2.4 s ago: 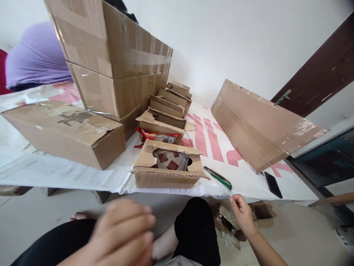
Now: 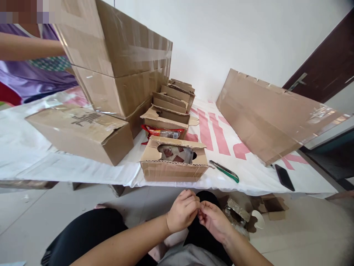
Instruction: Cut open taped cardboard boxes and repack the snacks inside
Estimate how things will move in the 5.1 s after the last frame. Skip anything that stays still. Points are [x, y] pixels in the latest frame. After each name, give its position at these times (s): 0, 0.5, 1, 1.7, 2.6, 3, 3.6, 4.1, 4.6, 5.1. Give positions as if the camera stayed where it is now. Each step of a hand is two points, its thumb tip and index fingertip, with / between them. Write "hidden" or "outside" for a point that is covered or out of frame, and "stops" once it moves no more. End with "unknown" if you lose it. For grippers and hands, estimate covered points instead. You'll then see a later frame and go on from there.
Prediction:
small cardboard box with torn flaps: [174, 160] [174, 160] [174, 160] [176, 163] [176, 161] [172, 156] [167, 151] [172, 155] stops
white snack packet with brown squares: [176, 154] [176, 154] [176, 154] [176, 154] [174, 155] [174, 148] [204, 106] [218, 155] [186, 180] [166, 166]
left hand: [196, 205]/[201, 209] [195, 205]/[199, 210] [199, 214]/[205, 219] [139, 162]/[146, 166] [151, 185]/[145, 141] [152, 170]/[135, 137] [149, 146]/[133, 120] [211, 170]/[206, 139] [181, 187]/[181, 175] [160, 179]/[166, 164]
right hand: [201, 205]/[203, 211] [230, 191]/[231, 197] [247, 188]/[248, 193] [212, 154]/[207, 156] [179, 157]/[180, 155] [188, 140]/[187, 143] [221, 99]/[219, 100] [249, 143]/[243, 145] [204, 175]/[202, 177] [183, 171]/[186, 162]

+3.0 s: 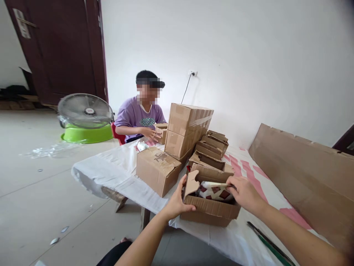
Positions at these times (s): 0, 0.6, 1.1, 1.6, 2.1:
small cardboard box with torn flaps: [211, 199] [212, 193] [220, 198] stops
white snack packet with brown squares: [215, 192] [243, 159] [265, 212] [225, 236] [202, 210]
left hand: [196, 209]/[186, 175] [201, 186]/[195, 165] [256, 226]/[248, 190] [217, 244]/[218, 227] [195, 225]/[204, 208]
right hand: [228, 187]/[226, 190] [258, 155]/[257, 155] [296, 205]/[290, 206] [245, 236]/[243, 237] [217, 224]/[220, 213]

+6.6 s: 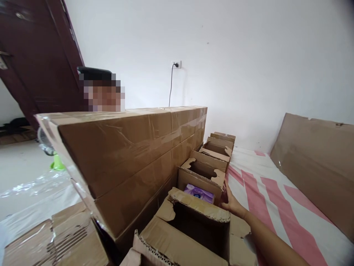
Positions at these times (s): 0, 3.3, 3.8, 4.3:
small cardboard box with torn flaps: hidden outside outside [181, 240]
small open cardboard box: [194, 233] hidden [203, 186] [203, 186]

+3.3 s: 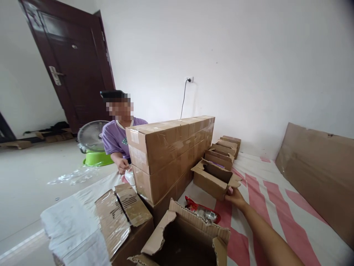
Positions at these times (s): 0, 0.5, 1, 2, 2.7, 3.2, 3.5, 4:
small cardboard box with torn flaps: [185, 242] [186, 247] [193, 220] [200, 191] stops
white snack packet with brown squares: hidden hidden outside [199, 228] stops
small taped cardboard box with black print: [124, 222] [124, 222] [124, 222] [124, 222] [124, 222] [114, 247] [120, 238] outside

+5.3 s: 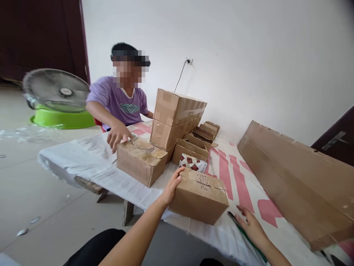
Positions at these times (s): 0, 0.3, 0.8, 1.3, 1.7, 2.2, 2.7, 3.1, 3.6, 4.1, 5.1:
green utility knife: [246, 233] [250, 220] [197, 184] [258, 208] [262, 240] stops
left hand: [181, 176]/[184, 169] [182, 179]/[185, 170] [183, 182]/[186, 170] [183, 181]/[186, 169] [182, 180]/[183, 168] [182, 181]/[185, 171] [183, 180]/[185, 171] [182, 179]/[183, 172] [181, 179]/[182, 180] [185, 186]/[186, 193] [192, 207]/[183, 169]
right hand: [237, 216]/[236, 207] [246, 212]/[243, 207] [202, 183]/[191, 179] [262, 210]/[249, 203] [248, 214]/[243, 211] [229, 191]/[226, 192] [254, 209]/[252, 210] outside outside outside [238, 209]/[231, 206]

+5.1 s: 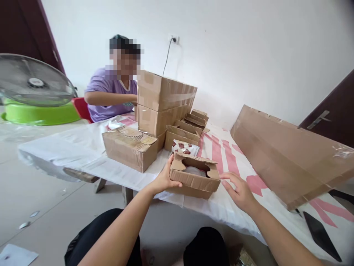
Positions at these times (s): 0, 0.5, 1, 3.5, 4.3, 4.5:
small taped cardboard box with black print: [195, 177] [194, 174] hidden [185, 152] stops
pink and white soft pack: [195, 171] [192, 172] [191, 168] [178, 178] [174, 169] [175, 167]
right hand: [224, 182]/[219, 180] [195, 179]/[189, 172] [195, 179]/[191, 167] [187, 190]/[194, 172] [177, 180]/[174, 165] [180, 176]/[175, 162]

